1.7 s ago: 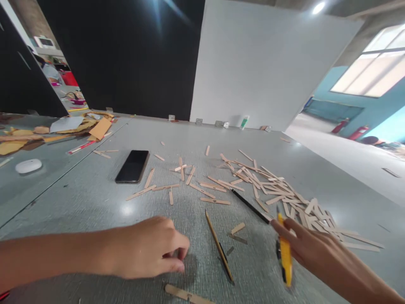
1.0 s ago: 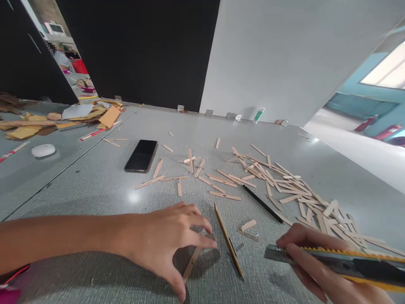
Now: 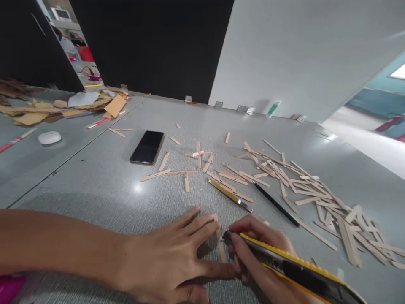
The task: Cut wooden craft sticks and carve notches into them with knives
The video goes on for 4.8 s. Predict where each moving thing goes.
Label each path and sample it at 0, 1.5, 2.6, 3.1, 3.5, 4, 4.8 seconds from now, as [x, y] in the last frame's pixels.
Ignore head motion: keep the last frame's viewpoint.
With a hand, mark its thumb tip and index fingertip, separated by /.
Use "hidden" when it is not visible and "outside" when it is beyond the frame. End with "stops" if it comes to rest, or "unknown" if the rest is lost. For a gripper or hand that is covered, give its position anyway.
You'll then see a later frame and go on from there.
large yellow utility knife: [294, 269] [285, 267] [256, 273] [275, 259] [248, 268] [240, 272] [295, 235]
left hand: outside/[240, 270] [211, 291]/[238, 263] [208, 286]/[235, 262] [208, 286]/[236, 266] [210, 289]/[239, 266] [209, 289]/[242, 272] [205, 282]/[232, 276]
right hand: [235, 235]/[232, 236] [227, 229]/[235, 256] [237, 250]/[227, 245] [231, 230]/[224, 230] [233, 243]/[220, 239] [233, 248]/[217, 235] [234, 224]/[234, 234]

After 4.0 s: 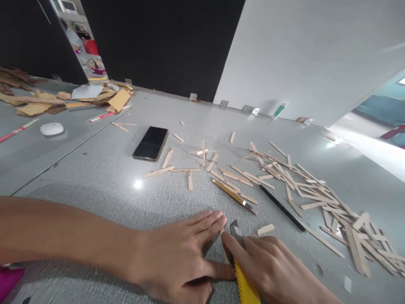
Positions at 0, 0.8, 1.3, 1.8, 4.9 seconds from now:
large yellow utility knife: [244, 277] [306, 241] [305, 261] [300, 272] [299, 268]
left hand: [212, 293]/[246, 276] [208, 285]/[235, 280] [205, 283]/[235, 276] [210, 285]/[235, 275] [208, 288]/[233, 271]
right hand: [238, 251]/[221, 237] [240, 226]/[238, 237] [232, 236]/[232, 245] [228, 237]/[223, 248] [232, 236]/[230, 251]

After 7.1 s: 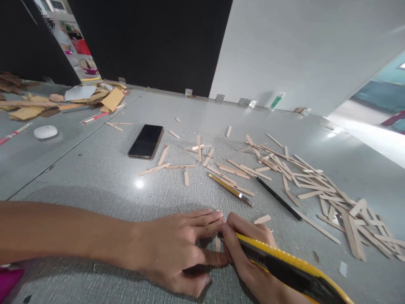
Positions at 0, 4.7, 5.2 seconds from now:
large yellow utility knife: [288, 266] [220, 255] [231, 258]
notched wooden craft stick: [218, 243] [238, 249] [226, 217]
left hand: [207, 282]/[230, 261] [246, 252]/[213, 254] [219, 218]/[213, 223]
right hand: [225, 222]/[229, 246] [196, 246]/[194, 228] [276, 201]/[246, 195]

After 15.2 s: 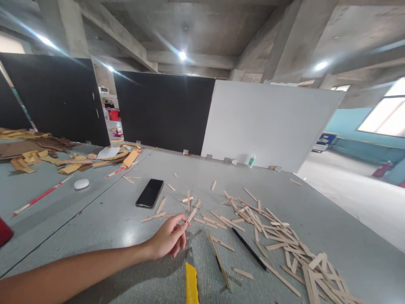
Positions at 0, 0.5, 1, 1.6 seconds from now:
notched wooden craft stick: hidden hidden [196, 227] [183, 188]
wooden craft stick: [197, 205] [197, 205] [194, 210] [211, 187]

